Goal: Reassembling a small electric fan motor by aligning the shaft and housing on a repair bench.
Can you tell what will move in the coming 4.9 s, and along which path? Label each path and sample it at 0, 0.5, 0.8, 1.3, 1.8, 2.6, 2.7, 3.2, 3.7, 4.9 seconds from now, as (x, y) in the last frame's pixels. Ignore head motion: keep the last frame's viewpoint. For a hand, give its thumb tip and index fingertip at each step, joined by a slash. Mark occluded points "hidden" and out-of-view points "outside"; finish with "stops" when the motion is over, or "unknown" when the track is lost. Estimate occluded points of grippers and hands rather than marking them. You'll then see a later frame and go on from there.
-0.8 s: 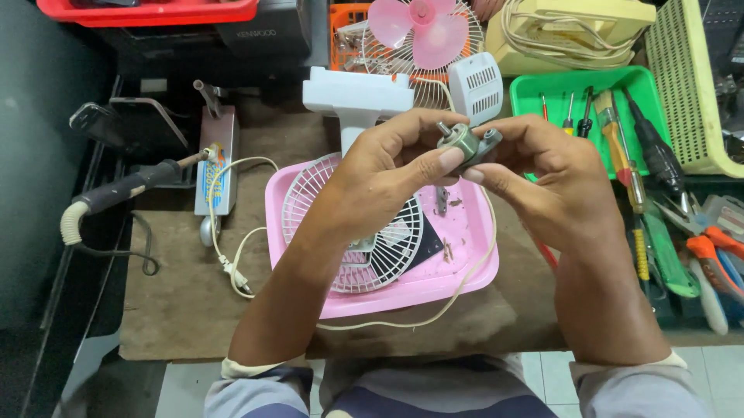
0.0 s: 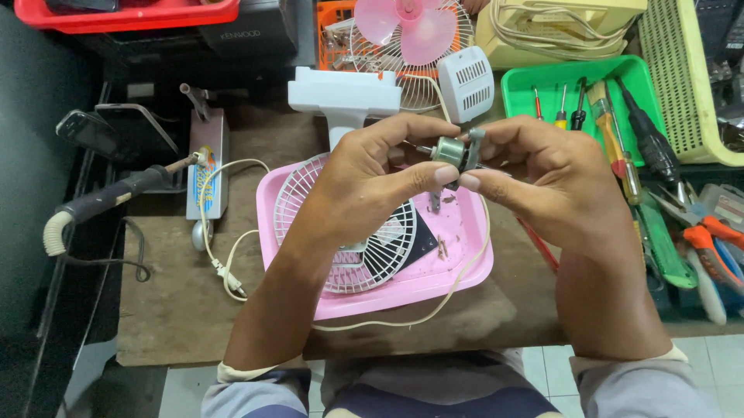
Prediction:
cylindrical metal rotor with shaft: (449, 152) (444, 148) (443, 156) (441, 159) (443, 167) (441, 169) (442, 170) (443, 174) (445, 179) (450, 175)
grey metal motor bearing bracket: (472, 153) (476, 155) (476, 154) (470, 150) (473, 161) (472, 165) (473, 166) (475, 171) (479, 178) (482, 169)
left hand: (455, 175)/(459, 137) (454, 164)/(451, 144) (456, 178)/(451, 151) (447, 166)/(457, 151) (447, 168)/(459, 161) (447, 174)/(460, 163) (448, 175)/(461, 167) (453, 182)/(463, 169) (454, 187)/(467, 174) (466, 192)/(467, 170)
right hand: (468, 182)/(472, 152) (475, 177)/(473, 144) (477, 176)/(474, 134) (503, 157)/(495, 131) (500, 155)/(490, 151) (486, 186)/(481, 148) (484, 185)/(482, 148) (485, 185)/(489, 155) (488, 207)/(494, 162) (496, 196)/(495, 151)

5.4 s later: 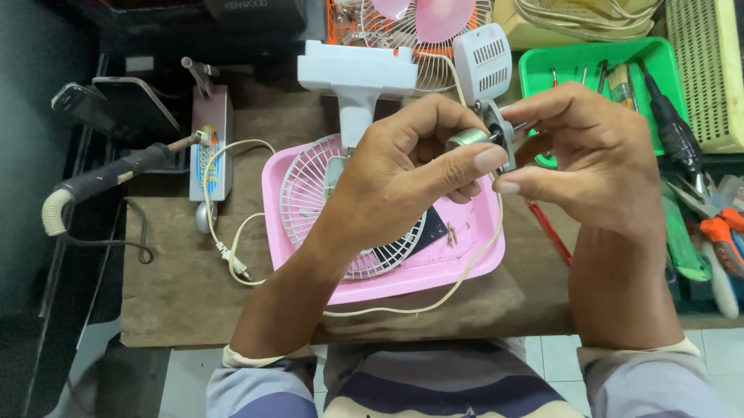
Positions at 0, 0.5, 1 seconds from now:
cylindrical metal rotor with shaft: (470, 143) (468, 143) (484, 138)
grey metal motor bearing bracket: (499, 134) (502, 137) (513, 127)
left hand: (494, 155)/(481, 147) (490, 151)/(487, 146) (484, 163)/(495, 131)
right hand: (497, 185)/(509, 115) (511, 183)/(509, 116) (532, 166)/(514, 108)

